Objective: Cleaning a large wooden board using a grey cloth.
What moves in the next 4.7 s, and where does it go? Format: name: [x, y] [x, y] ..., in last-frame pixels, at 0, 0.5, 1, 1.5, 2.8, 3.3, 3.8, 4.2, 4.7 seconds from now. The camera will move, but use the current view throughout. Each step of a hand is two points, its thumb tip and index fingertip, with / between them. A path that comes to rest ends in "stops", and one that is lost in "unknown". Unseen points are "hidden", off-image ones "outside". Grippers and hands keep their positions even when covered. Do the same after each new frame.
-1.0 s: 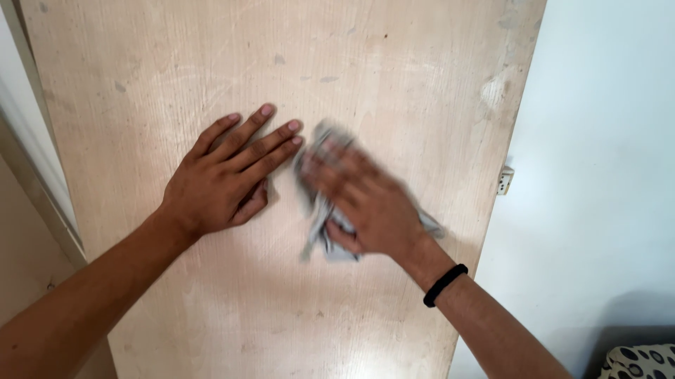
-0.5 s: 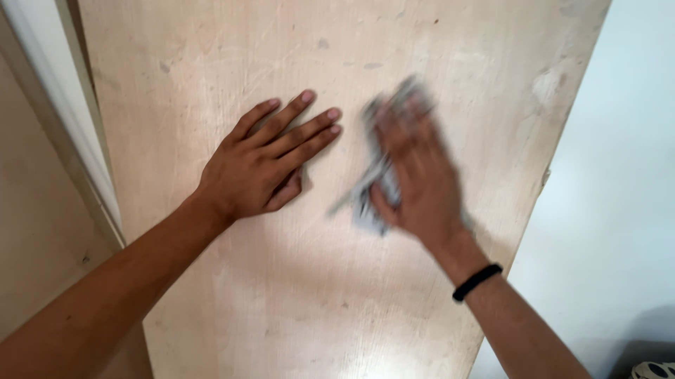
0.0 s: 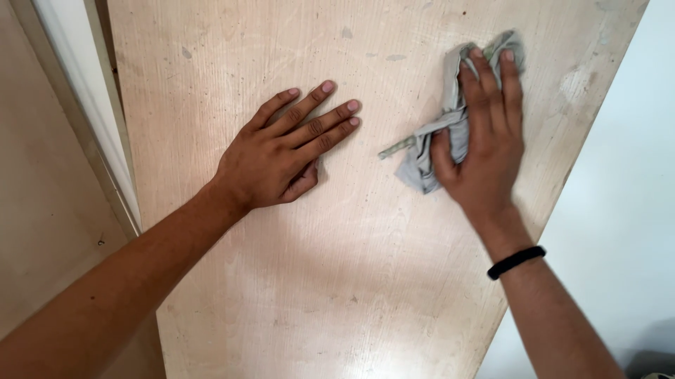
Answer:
grey cloth: [459, 118] [425, 148] [371, 233] [373, 218] [387, 225] [407, 215] [518, 130] [502, 126] [397, 179]
right hand: [436, 135]/[448, 82] [407, 179]/[390, 126] [369, 251]/[340, 213] [365, 229]/[354, 179] [378, 241]/[355, 204] [399, 225]/[388, 179] [497, 144]/[518, 84] [484, 150]/[492, 87] [387, 193]/[365, 145]

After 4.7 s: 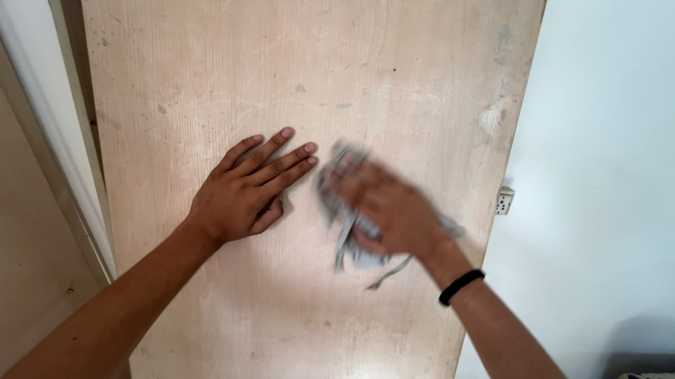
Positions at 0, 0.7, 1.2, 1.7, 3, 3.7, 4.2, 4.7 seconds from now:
grey cloth: [361, 205] [371, 188] [346, 241] [336, 270] [338, 257] [362, 199] [340, 242] [330, 306]
right hand: [354, 219]/[330, 177] [362, 206]/[341, 166] [340, 259]/[314, 222] [332, 286]/[302, 248] [336, 270]/[308, 230] [356, 217]/[336, 180] [334, 253]/[310, 222] [322, 319]/[304, 287]

